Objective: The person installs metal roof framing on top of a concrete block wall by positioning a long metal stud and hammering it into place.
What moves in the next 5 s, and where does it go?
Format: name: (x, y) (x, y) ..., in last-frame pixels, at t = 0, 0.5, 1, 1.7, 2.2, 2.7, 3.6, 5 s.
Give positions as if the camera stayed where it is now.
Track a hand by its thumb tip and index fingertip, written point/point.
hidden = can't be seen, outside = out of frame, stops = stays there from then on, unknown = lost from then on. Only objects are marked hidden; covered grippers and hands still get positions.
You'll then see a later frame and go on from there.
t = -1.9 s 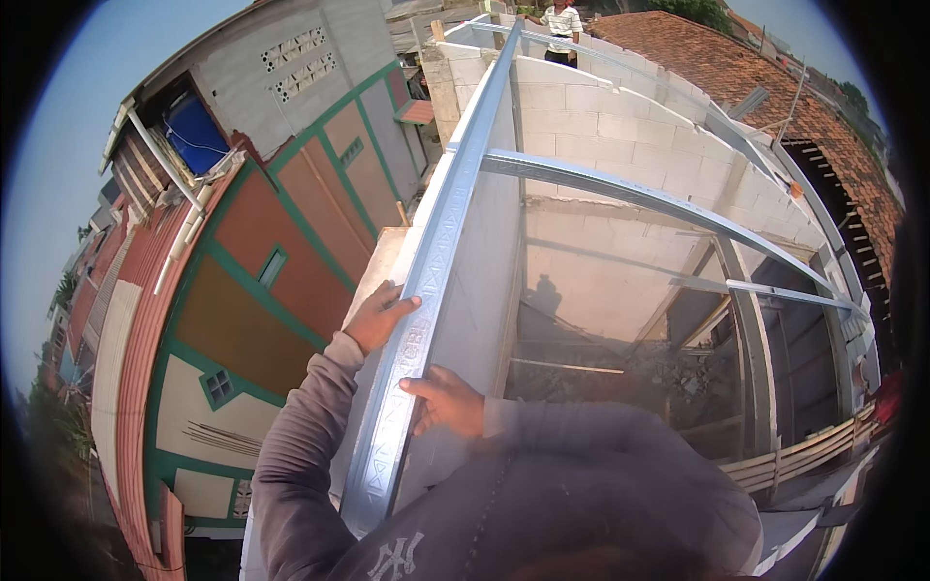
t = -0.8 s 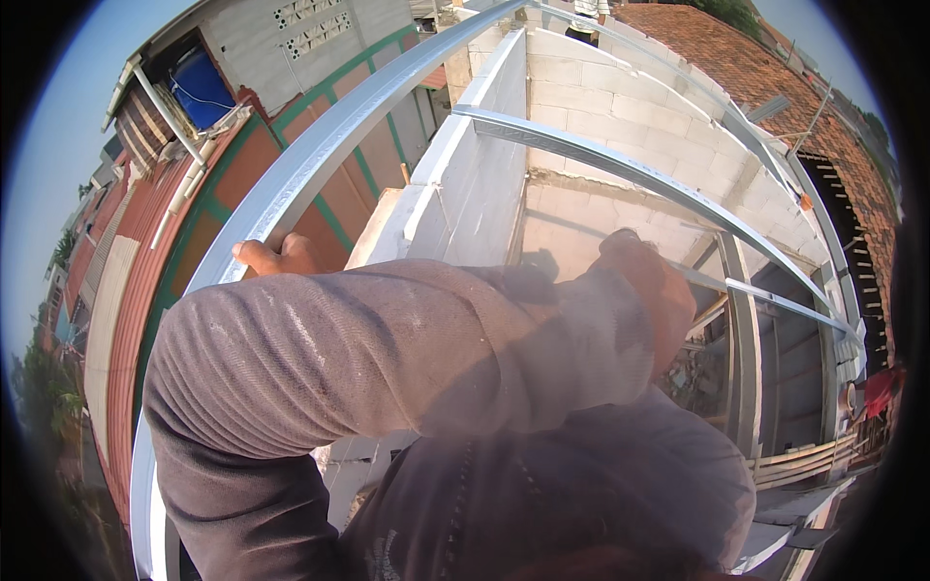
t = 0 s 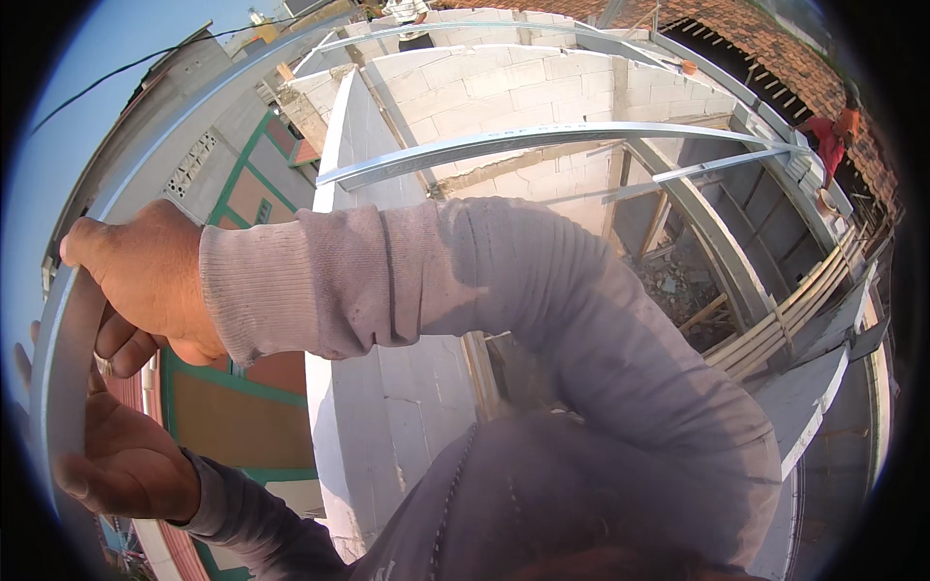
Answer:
long galvanized metal stud: (142, 157) outside (737, 39) (750, 229) (778, 274) (770, 243) (805, 203) (840, 203)

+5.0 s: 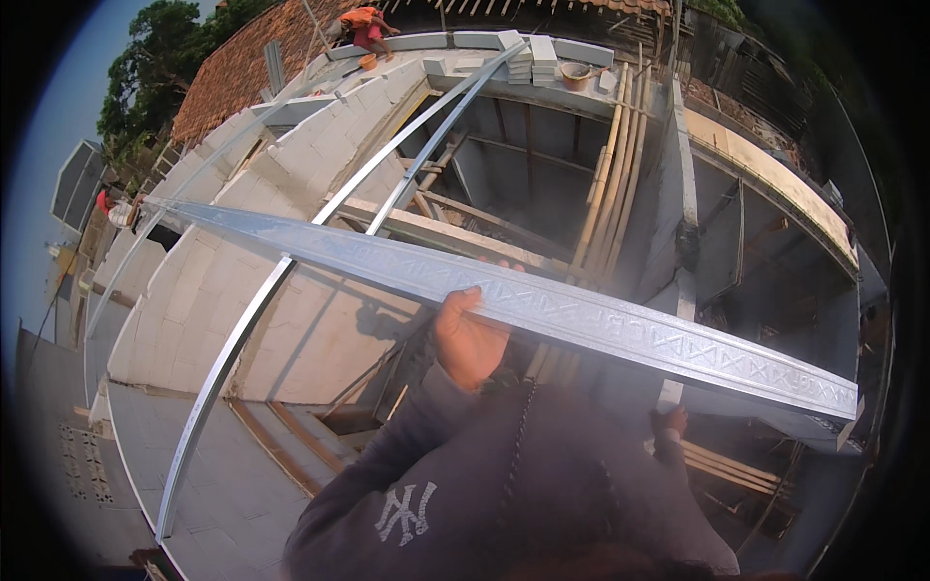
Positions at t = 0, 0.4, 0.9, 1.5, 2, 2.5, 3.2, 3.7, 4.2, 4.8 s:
long galvanized metal stud: (421, 273) (472, 235) (556, 174) (539, 117) (501, 89) (558, 83) (599, 85) (550, 64) (546, 61) (556, 52)
left hand: (473, 292)/(489, 261) (493, 248)/(506, 221) (536, 172)/(545, 155) (563, 122)/(566, 116) (576, 103)/(584, 101) (580, 87)/(581, 85) (613, 91)/(615, 91) (618, 85)/(625, 87) (616, 80)/(624, 83) (613, 68)/(619, 71)
right hand: (651, 414)/(679, 407) (650, 416)/(677, 411) (654, 416)/(682, 406) (659, 344)/(674, 349) (648, 231)/(652, 234) (719, 160)/(703, 149) (684, 196)/(675, 201) (705, 132)/(692, 130) (721, 137)/(707, 129) (697, 196)/(692, 203)

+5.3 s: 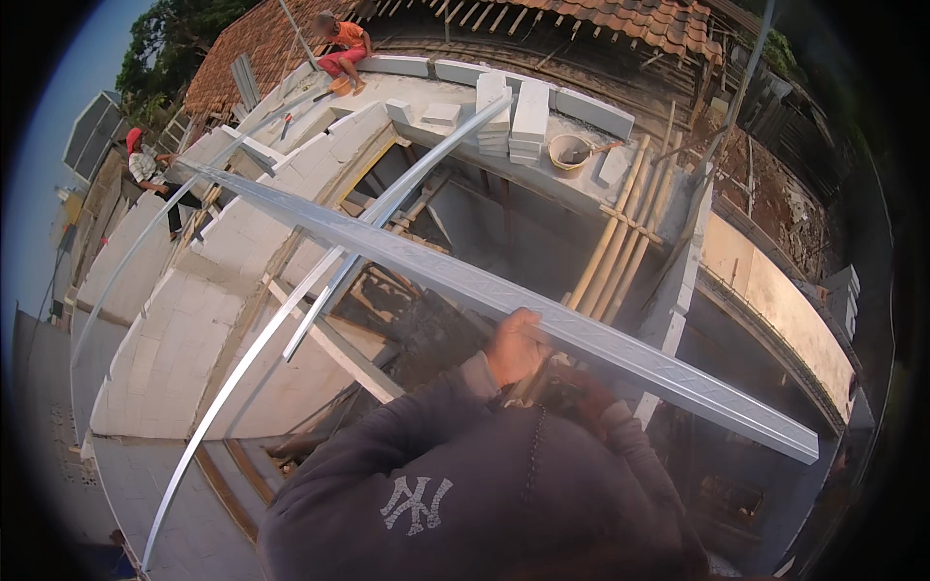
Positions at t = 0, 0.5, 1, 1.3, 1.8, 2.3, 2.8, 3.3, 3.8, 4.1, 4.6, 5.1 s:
long galvanized metal stud: (450, 276) (447, 249) (457, 229) (453, 238) (510, 265) (454, 241) (411, 221) (388, 218) (388, 215) (396, 212) (421, 213) (422, 208)
left hand: (532, 314)/(552, 312) (541, 286)/(558, 284) (557, 272)/(568, 271) (559, 277)/(571, 280) (541, 272)/(555, 280) (509, 312)/(501, 319) (488, 360)/(484, 369) (498, 351)/(493, 360) (463, 285)/(467, 299) (416, 222)/(425, 235) (464, 227)/(471, 233) (514, 245)/(518, 249)
right hand: (575, 386)/(570, 362) (605, 359)/(603, 340) (653, 313)/(656, 285) (646, 337)/(652, 292) (627, 343)/(633, 313) (618, 329)/(620, 307) (619, 319)/(619, 297) (608, 330)/(608, 311) (611, 326)/(611, 306) (633, 330)/(632, 305) (672, 346)/(673, 316) (699, 366)/(710, 339)

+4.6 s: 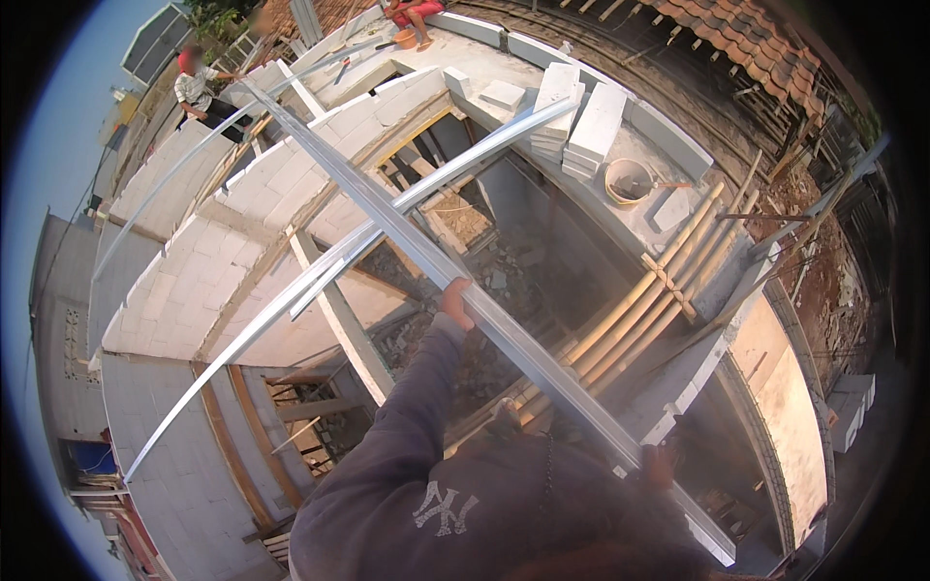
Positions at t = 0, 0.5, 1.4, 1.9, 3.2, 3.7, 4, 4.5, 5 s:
long galvanized metal stud: (421, 251) (429, 239) (435, 239) (476, 222) (539, 170) (598, 204) (655, 245) (655, 210) (615, 138)
left hand: (467, 277)/(476, 280) (514, 314)/(521, 316) (540, 352)/(544, 354) (566, 341)/(574, 342) (607, 264)/(613, 264) (621, 240)/(626, 239) (635, 230)/(639, 230) (654, 208)/(657, 212) (689, 203)/(685, 209)
right hand: (630, 477)/(649, 448) (649, 500)/(676, 478) (660, 513)/(688, 489) (666, 501)/(698, 477) (694, 492)/(726, 472) (729, 488)/(758, 463) (748, 480)/(773, 453) (774, 429)/(792, 402) (796, 395)/(798, 374)

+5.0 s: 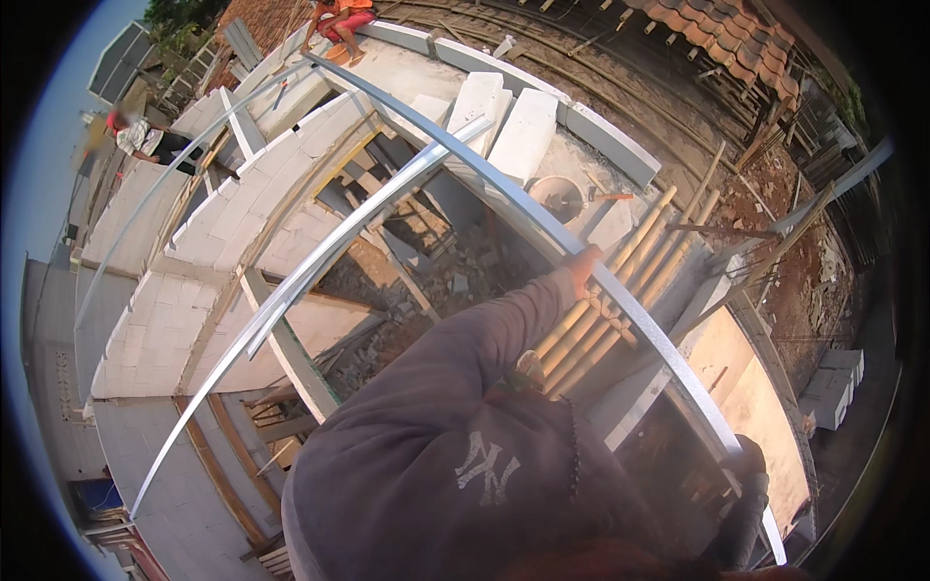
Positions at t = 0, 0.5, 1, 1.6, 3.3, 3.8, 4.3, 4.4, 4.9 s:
long galvanized metal stud: (501, 183) (522, 197) (576, 254) (530, 187) (481, 146) (474, 143) (483, 140) (496, 132) (521, 118)
left hand: (596, 251)/(595, 255) (610, 257)/(606, 264) (553, 302)/(531, 289) (517, 331)/(499, 324) (484, 210)/(484, 214) (519, 253)/(497, 227) (518, 229)/(499, 219) (533, 271)/(521, 264) (505, 344)/(502, 343)
right hand: (723, 464)/(732, 438) (692, 385)/(699, 368) (672, 352)/(672, 349) (681, 346)/(680, 340) (674, 343)/(673, 341) (676, 351)/(678, 346) (690, 343)/(691, 339) (696, 339)/(696, 336) (722, 313)/(719, 313)

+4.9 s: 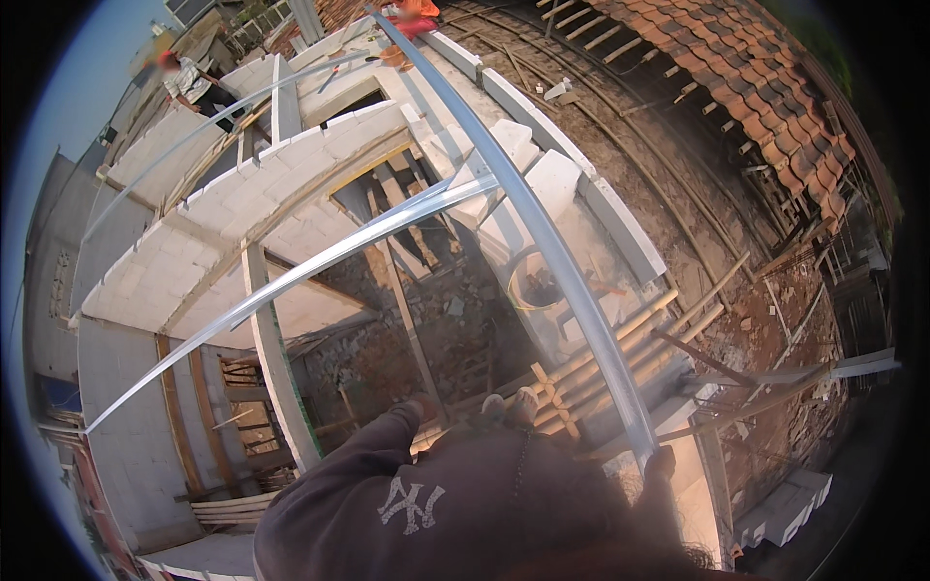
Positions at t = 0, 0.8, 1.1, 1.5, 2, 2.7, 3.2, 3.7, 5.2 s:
long galvanized metal stud: (520, 196) (551, 220) (563, 274) (571, 314) (543, 278) (540, 260) (529, 214) stops
left hand: (435, 412)/(435, 408) (493, 262)/(477, 242) (489, 290)/(481, 278) (420, 426)/(422, 422) (405, 426)/(405, 419) (450, 409)/(445, 404) (471, 393)/(466, 388) (490, 252)/(478, 254) (464, 420)/(462, 424)
right hand: (660, 451)/(658, 450) (669, 441)/(668, 440) (656, 441)/(656, 439) (632, 445)/(636, 440) (630, 438)/(629, 435) (606, 441)/(620, 432) (583, 461)/(583, 457) (601, 460)/(600, 457) (655, 406)/(653, 401)

